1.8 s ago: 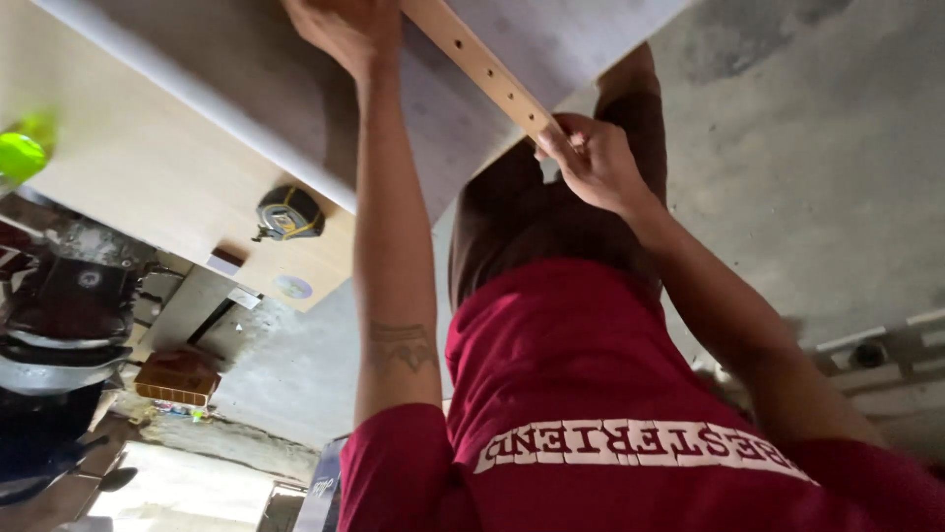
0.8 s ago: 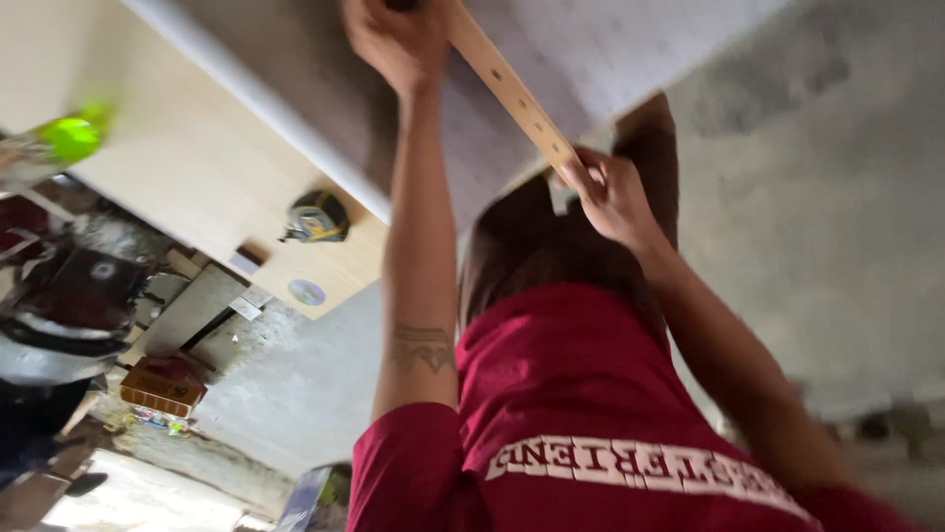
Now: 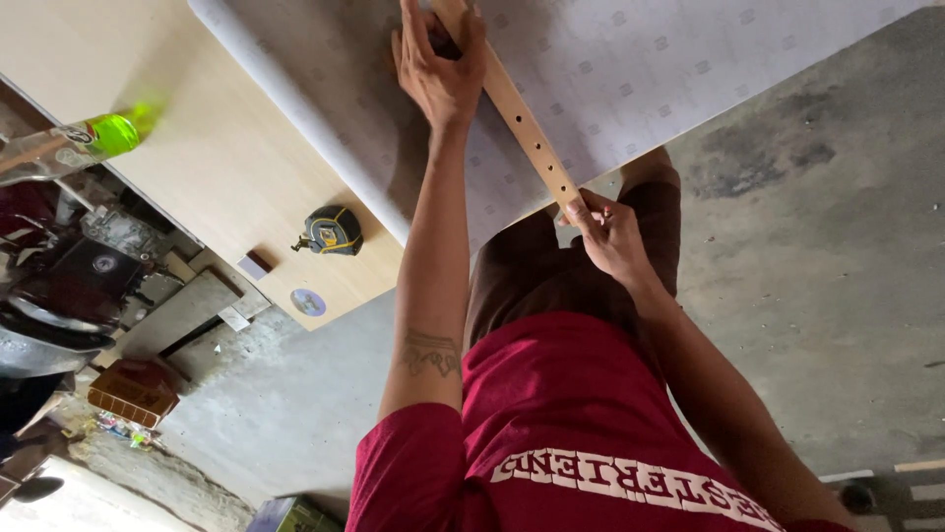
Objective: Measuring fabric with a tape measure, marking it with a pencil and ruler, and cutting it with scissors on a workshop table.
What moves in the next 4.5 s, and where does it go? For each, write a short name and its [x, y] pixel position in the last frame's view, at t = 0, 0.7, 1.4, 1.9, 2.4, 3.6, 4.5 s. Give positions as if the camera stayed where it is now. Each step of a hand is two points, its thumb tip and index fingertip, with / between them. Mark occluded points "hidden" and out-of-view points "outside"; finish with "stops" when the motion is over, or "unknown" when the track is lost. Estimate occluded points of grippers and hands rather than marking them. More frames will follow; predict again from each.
wooden ruler with holes: [490, 77] [487, 70] [481, 58] [470, 38] outside [452, 1] [478, 80]
yellow pencil: [600, 216] [597, 215] [596, 210] [644, 140] outside hidden hidden
left hand: [470, 15]/outside [474, 11]/outside [503, 87]/[443, 9] [503, 89]/outside [506, 91]/outside [503, 94]/outside [436, 32]/outside
right hand: [571, 205]/[560, 207] [572, 204]/[561, 215] [576, 195]/[565, 211] [647, 95]/[627, 134] outside outside [750, 280]/[752, 266]

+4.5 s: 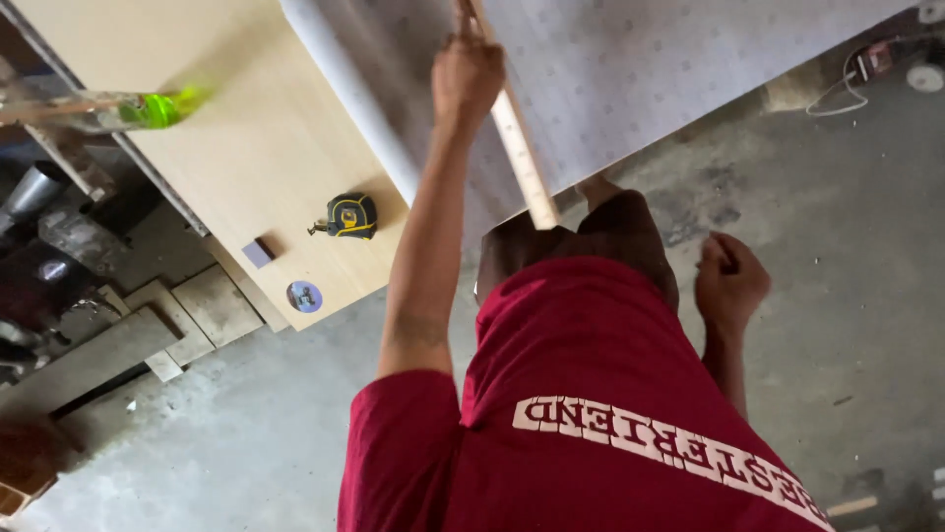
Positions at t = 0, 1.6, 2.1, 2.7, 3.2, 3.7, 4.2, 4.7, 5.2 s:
wooden ruler with holes: [499, 100] [327, 156] stops
large black scissors: hidden outside outside outside [658, 211] [626, 243] [604, 242] [592, 225] [586, 222]
grey patterned fabric: [605, 81] [605, 81] [605, 81] [605, 81] [605, 81] [605, 81] [539, 109] [527, 116] [521, 124]
left hand: [481, 53]/outside [560, 225]/[540, 202] unknown
right hand: [713, 244]/[713, 238] outside outside outside [668, 263]/[673, 267] [631, 291]/[642, 295] [617, 288]/[630, 293] [600, 278]/[620, 281] [584, 273]/[614, 281]

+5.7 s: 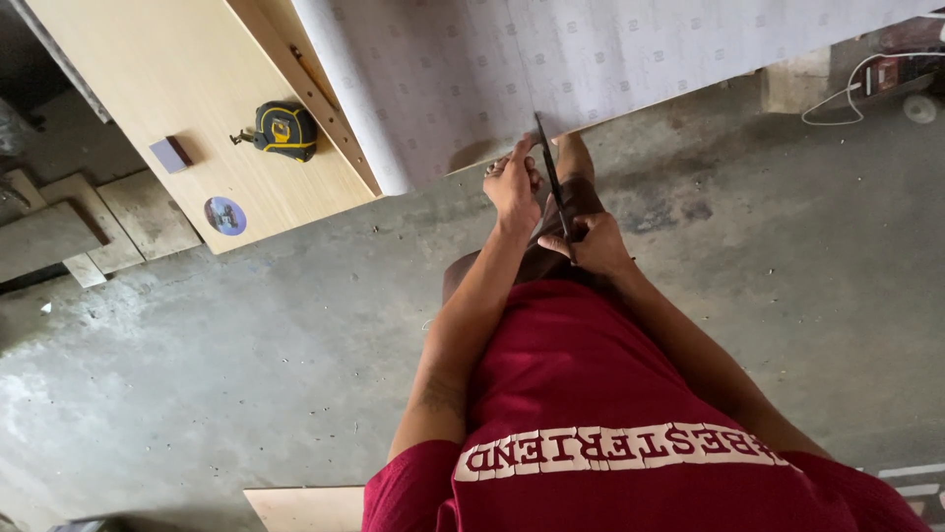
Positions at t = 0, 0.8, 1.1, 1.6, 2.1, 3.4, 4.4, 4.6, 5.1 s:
large black scissors: [554, 180] [548, 164] [546, 148] [544, 146] [540, 132] [532, 91] [524, 62] [520, 52] [519, 36]
grey patterned fabric: [509, 62] [501, 60] [493, 60] [487, 60] [481, 60] [465, 59] [455, 64] stops
right hand: [545, 239]/[574, 249] [546, 218]/[565, 232] [536, 200]/[565, 216] [534, 202]/[558, 214] [535, 189]/[555, 203] [535, 155]/[545, 164] [532, 128]/[535, 133] [518, 119]/[530, 120] [515, 92]/[515, 97]

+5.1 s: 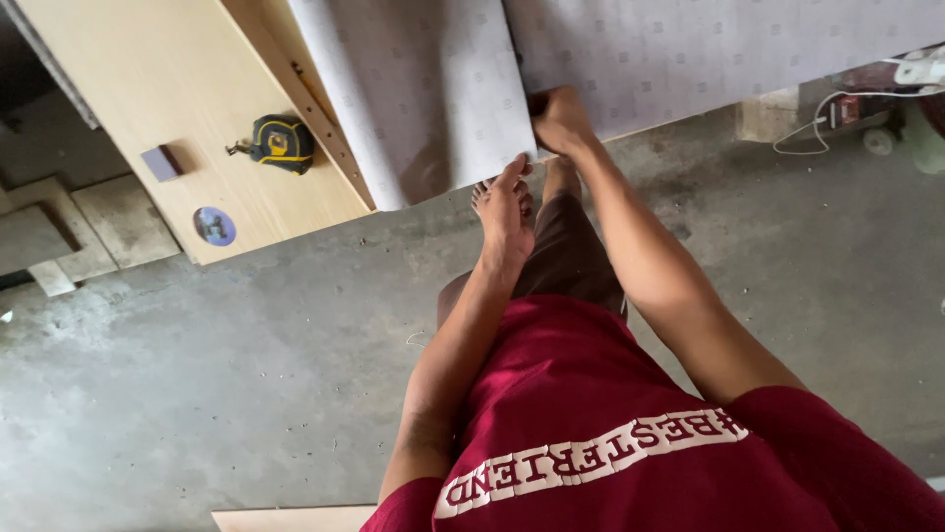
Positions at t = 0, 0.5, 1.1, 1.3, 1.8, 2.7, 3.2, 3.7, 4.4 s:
large black scissors: [520, 62] [518, 56] [512, 37] [508, 25] [507, 12] outside outside outside outside
grey patterned fabric: [450, 81] [452, 78] [437, 52] [435, 53] [439, 61] [433, 60] [432, 60] [431, 55] [426, 44]
right hand: [514, 114]/[514, 119] [519, 111]/[521, 122] [521, 97]/[531, 100] [511, 88]/[526, 92] [512, 72]/[530, 84] [488, 31]/[532, 32] [490, 20]/[531, 14] outside outside

